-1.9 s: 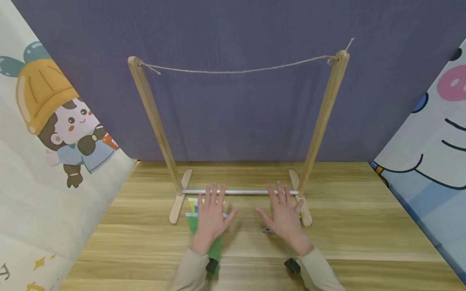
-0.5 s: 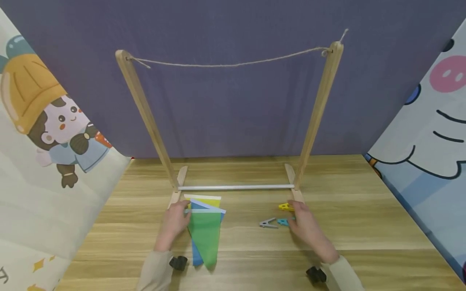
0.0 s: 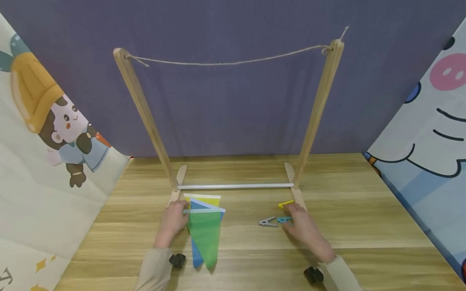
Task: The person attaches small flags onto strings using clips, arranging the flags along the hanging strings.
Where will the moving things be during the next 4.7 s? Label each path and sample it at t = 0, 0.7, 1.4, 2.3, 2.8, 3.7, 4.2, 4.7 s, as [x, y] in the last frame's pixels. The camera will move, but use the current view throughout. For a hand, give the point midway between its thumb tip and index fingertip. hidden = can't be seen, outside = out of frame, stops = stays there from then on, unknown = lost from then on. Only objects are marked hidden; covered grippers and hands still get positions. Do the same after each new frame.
green triangular flag: [206, 233] [205, 233] [204, 229] [213, 208] [225, 191] [258, 156] [270, 140] [282, 123]
gray clothespin: [267, 222] [267, 223] [267, 222] [272, 200] [277, 188] [291, 155] [302, 137] [315, 115]
left hand: [188, 212] [188, 217] [192, 208] [195, 192] [204, 176] [231, 147] [242, 131] [250, 108]
right hand: [287, 217] [274, 224] [275, 224] [279, 203] [285, 191] [298, 159] [310, 142] [323, 119]

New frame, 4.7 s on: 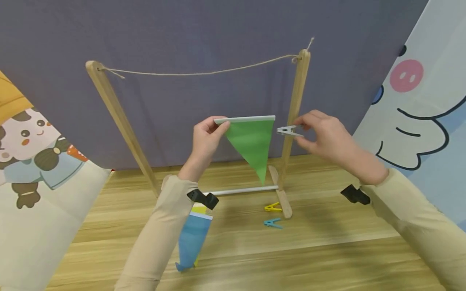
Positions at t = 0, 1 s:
green triangular flag: [254, 141] [267, 110]
gray clothespin: [288, 131] [296, 93]
left hand: [230, 121] [241, 89]
right hand: [299, 132] [310, 91]

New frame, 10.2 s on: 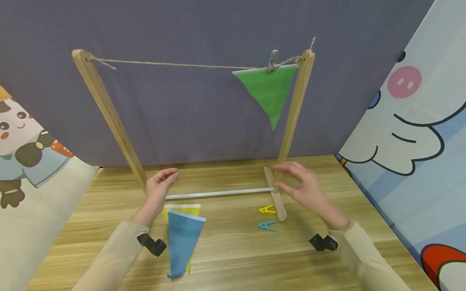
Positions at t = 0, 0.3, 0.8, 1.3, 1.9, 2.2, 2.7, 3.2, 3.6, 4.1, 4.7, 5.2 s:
blue triangular flag: [183, 237] [183, 237] [183, 237] [183, 237] [183, 237] [184, 237] [184, 238] [187, 237] [189, 237] [194, 234] [197, 230] [200, 215]
light blue clothespin: [267, 226] [267, 226] [267, 226] [267, 226] [267, 226] [267, 226] [265, 225] [266, 225] [265, 225] [265, 227] [265, 217] [267, 206]
left hand: [178, 173] [175, 180] [174, 190] [171, 199] [174, 208] [176, 212] [176, 214] [176, 214] [178, 215] [180, 216] [182, 208] [184, 199]
right hand: [278, 178] [275, 185] [272, 197] [271, 207] [270, 217] [271, 220] [271, 223] [272, 227] [272, 229] [271, 229] [271, 221] [273, 210]

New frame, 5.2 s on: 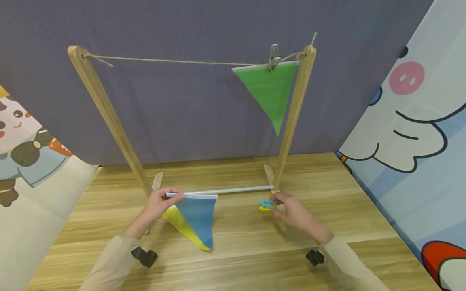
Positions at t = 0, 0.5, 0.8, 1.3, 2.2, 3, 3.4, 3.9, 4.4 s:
blue triangular flag: [200, 214] [205, 203] [206, 199] [208, 192] [217, 178] [218, 155] [218, 150] [216, 140] [214, 133]
light blue clothespin: [268, 205] [269, 195] [268, 189] [266, 179] [264, 160] [264, 140] [264, 133] [262, 123] [255, 112]
left hand: [184, 198] [186, 190] [187, 185] [189, 179] [197, 162] [196, 142] [195, 134] [193, 121] [189, 115]
right hand: [274, 209] [275, 199] [275, 192] [273, 182] [272, 163] [274, 142] [273, 135] [271, 123] [265, 112]

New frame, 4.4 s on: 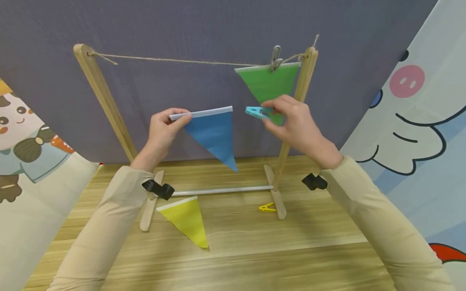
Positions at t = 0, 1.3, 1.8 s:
blue triangular flag: [216, 133] [214, 113] [217, 106]
light blue clothespin: [257, 112] [248, 85] [245, 74]
left hand: [192, 114] [194, 87] [192, 80]
right hand: [267, 113] [258, 84] [256, 72]

